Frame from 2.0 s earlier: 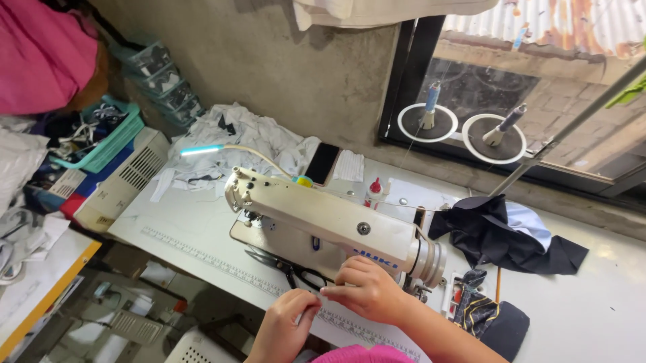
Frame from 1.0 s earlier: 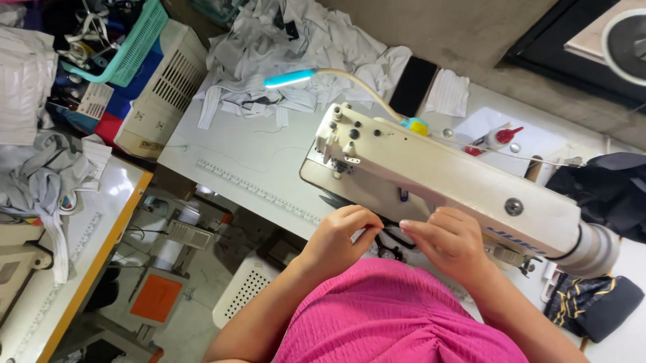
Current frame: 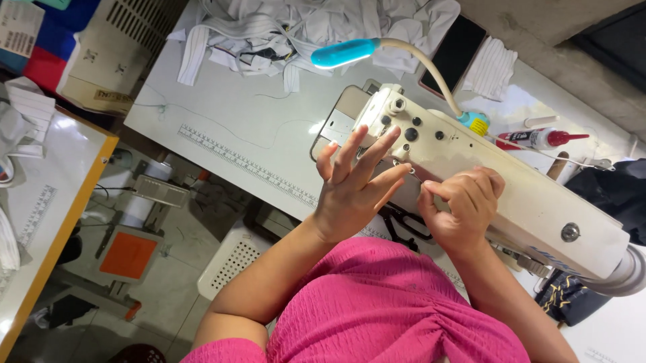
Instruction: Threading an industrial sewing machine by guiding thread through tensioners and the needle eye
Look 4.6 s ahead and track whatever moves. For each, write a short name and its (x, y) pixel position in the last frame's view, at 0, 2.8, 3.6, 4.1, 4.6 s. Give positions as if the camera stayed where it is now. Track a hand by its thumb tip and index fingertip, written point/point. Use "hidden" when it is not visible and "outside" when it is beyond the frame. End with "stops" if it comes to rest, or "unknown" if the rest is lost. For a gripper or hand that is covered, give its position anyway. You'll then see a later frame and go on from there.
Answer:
light blue sewing thread: (419, 179) outside (465, 187) (438, 182) (406, 174)
right hand: (425, 179)/(428, 184) (459, 239)/(441, 215) (420, 236)/(414, 221) (479, 221)/(473, 218) (415, 166)/(409, 171)

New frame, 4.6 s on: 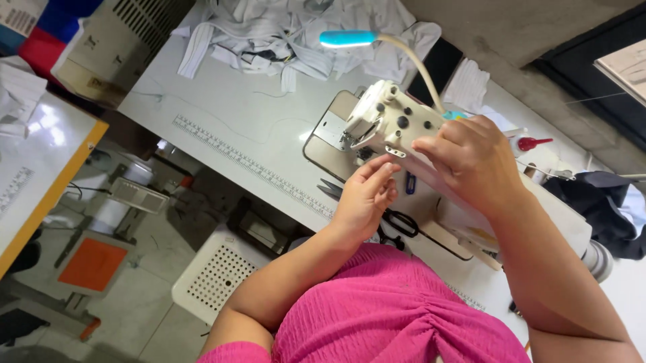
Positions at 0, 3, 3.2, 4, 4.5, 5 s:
light blue sewing thread: (412, 147) hidden hidden (382, 196) (377, 150) (376, 148)
left hand: (392, 165)/(392, 155) (372, 170)/(365, 176) (375, 235)/(368, 243) (381, 202)/(384, 199) (367, 162)/(375, 153) (379, 159)/(380, 154)
right hand: (422, 139)/(414, 144) (443, 250)/(428, 223) (447, 269)/(430, 242) (389, 201)/(380, 198) (385, 149)/(383, 151) (380, 140)/(375, 142)

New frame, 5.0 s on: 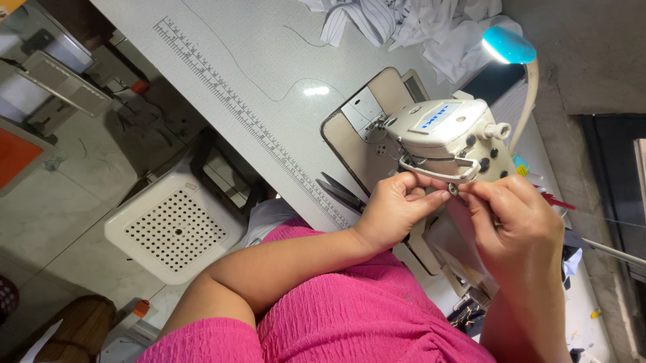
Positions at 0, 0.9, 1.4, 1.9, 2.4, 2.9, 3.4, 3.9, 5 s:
light blue sewing thread: (453, 188) (413, 198) (419, 193) (419, 191) (419, 192) (414, 186) (410, 183) (418, 221) hidden
left hand: (446, 196)/(445, 188) (354, 206)/(353, 208) (364, 206)/(366, 207) (370, 205)/(370, 208) (372, 205)/(371, 207) (350, 194)/(349, 196) (313, 183)/(313, 185) (386, 259)/(390, 259) unknown
right hand: (473, 189)/(467, 191) (545, 213)/(542, 208) (495, 200)/(488, 203) (474, 209)/(477, 202) (475, 214)/(474, 223) (507, 223)/(513, 217) (540, 233)/(540, 233) (396, 272)/(396, 259) (424, 317)/(424, 307)

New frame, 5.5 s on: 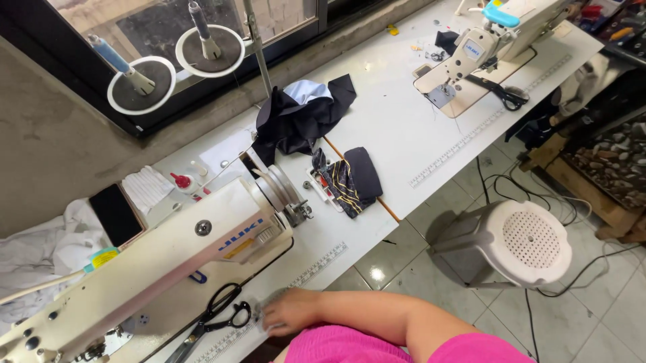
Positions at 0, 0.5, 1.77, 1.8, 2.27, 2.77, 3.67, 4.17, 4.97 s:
light blue sewing thread: hidden hidden (166, 276) (160, 278) (129, 288) hidden hidden hidden (197, 267)
right hand: (268, 335)/(267, 329) (269, 336)/(281, 327) (262, 321)/(271, 317) (251, 330)/(261, 324) outside outside (237, 250)/(235, 251) (261, 300)/(259, 297) (262, 314)/(259, 323)

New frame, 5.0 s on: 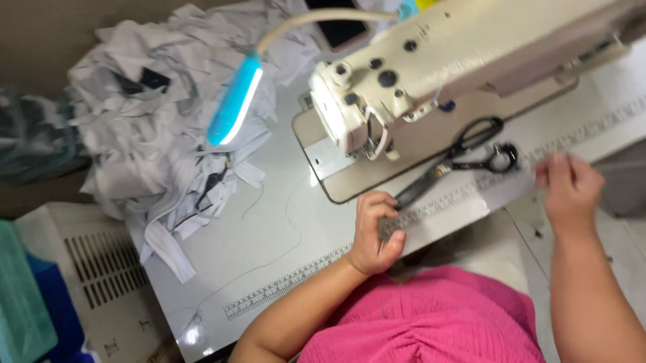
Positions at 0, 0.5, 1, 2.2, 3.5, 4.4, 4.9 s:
light blue sewing thread: (440, 93) (433, 79) (423, 71) (434, 108) (466, 139) (414, 89) (403, 140)
left hand: (400, 231)/(394, 215) (360, 190)/(360, 176) (349, 178)/(347, 166) (361, 176)/(363, 166) (360, 183)/(366, 174) (391, 192)/(387, 168) (395, 170)/(399, 173)
right hand: (558, 156)/(538, 171) (534, 145)/(527, 170) (534, 144)/(526, 170) (535, 145)/(525, 166) (531, 152)/(529, 175) (569, 154)/(549, 172) (453, 136)/(439, 145)

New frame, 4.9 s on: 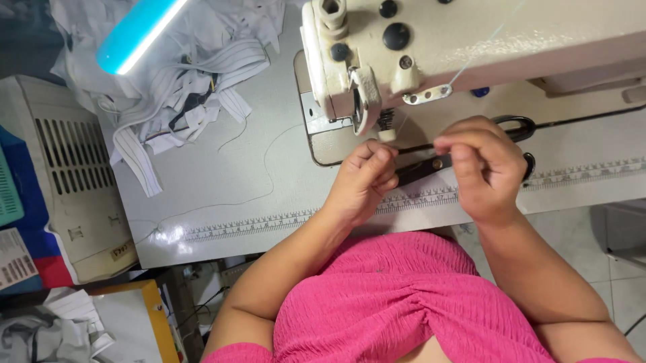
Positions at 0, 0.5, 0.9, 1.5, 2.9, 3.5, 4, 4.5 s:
light blue sewing thread: (404, 123) (462, 99) (425, 143) (410, 148) (492, 112) (400, 148) (396, 148) (498, 93)
left hand: (386, 153)/(390, 157) (398, 137)/(393, 131) (368, 156)/(368, 157) (388, 158)/(372, 147) (359, 149)/(358, 148) (373, 147)/(378, 142) (368, 147)/(372, 144) (375, 155)/(373, 150)
right hand: (457, 140)/(439, 143) (424, 115)/(432, 111) (426, 133)/(434, 137) (416, 136)/(421, 141) (416, 135)/(420, 133) (425, 138)/(424, 134) (424, 145)/(425, 138) (426, 122)/(431, 122)

